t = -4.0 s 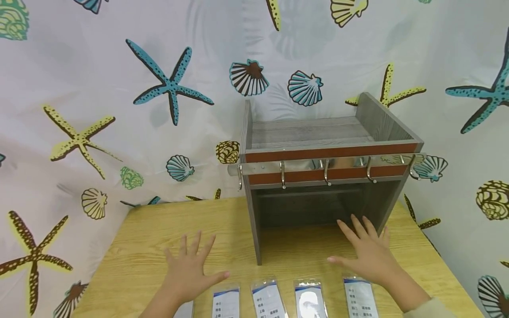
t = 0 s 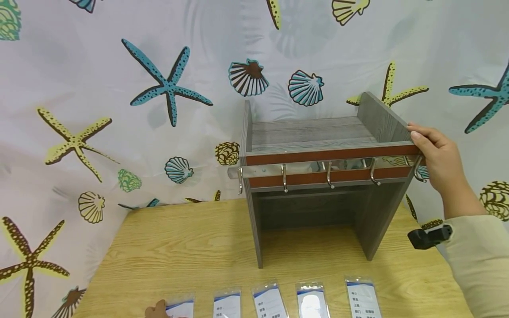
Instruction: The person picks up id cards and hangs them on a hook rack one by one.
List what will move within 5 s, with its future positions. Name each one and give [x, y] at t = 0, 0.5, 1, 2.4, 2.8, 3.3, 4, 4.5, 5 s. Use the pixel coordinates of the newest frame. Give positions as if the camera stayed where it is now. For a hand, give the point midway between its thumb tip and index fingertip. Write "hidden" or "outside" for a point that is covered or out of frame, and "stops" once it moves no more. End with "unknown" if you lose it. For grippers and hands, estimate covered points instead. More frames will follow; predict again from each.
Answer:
blue and white ID card in clear sleeve: hidden [180, 308] [178, 304] [205, 268] [213, 256] [224, 245] [235, 232] [240, 226] [242, 225]

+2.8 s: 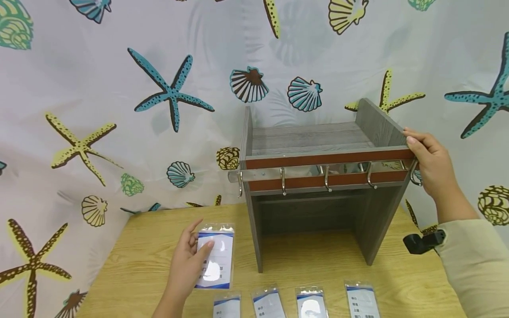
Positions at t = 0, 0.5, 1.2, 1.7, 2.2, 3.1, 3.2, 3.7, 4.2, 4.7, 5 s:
blue and white ID card in clear sleeve: [214, 258] [224, 246] [235, 233] [240, 228] [241, 227] [243, 225] [242, 225] [243, 222] [242, 218] [240, 214] [241, 211]
left hand: [200, 222] [208, 211] [215, 199] [224, 196] [225, 194] [224, 195] [224, 195] [225, 193] [223, 192] [222, 195] [219, 207]

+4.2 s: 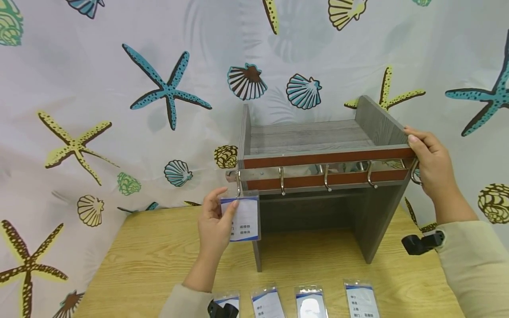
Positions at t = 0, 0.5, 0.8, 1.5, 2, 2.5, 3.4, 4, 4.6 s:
left hand: [221, 191] [220, 195] [217, 207] [212, 234] [213, 254] [215, 273] [216, 285] stops

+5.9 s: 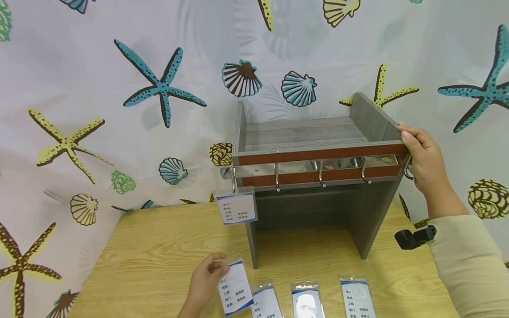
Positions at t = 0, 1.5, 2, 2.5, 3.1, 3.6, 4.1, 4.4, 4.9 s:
blue and white ID card in clear sleeve: [234, 286] [272, 248] [280, 233] [283, 222] [283, 220] [283, 222] [283, 220] [282, 218] [280, 213]
left hand: [218, 251] [252, 218] [259, 204] [261, 193] [262, 187] stops

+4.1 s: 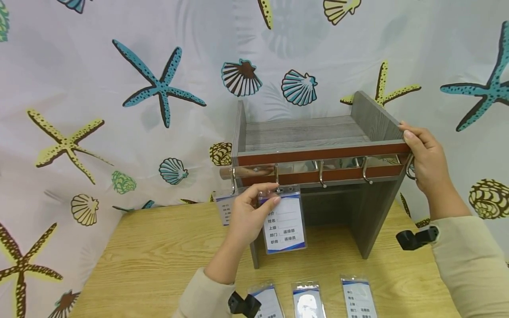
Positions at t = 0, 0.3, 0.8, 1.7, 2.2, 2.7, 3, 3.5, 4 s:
blue and white ID card in clear sleeve: [283, 220] [282, 218] [281, 213] [277, 205] stops
left hand: [263, 189] [262, 188] [263, 187] [244, 203] [247, 225] [250, 244] [249, 253] [247, 263] [246, 267]

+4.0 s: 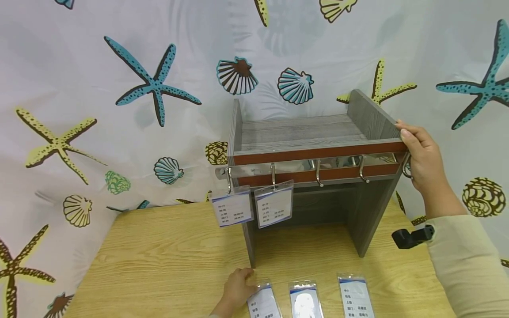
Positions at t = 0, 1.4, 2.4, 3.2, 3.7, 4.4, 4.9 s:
blue and white ID card in clear sleeve: [263, 303] [266, 301] [260, 293] [279, 275] [291, 264] [313, 234] [326, 221]
left hand: [243, 268] [244, 277] [244, 258] [258, 239] [268, 227] [288, 205] [297, 195]

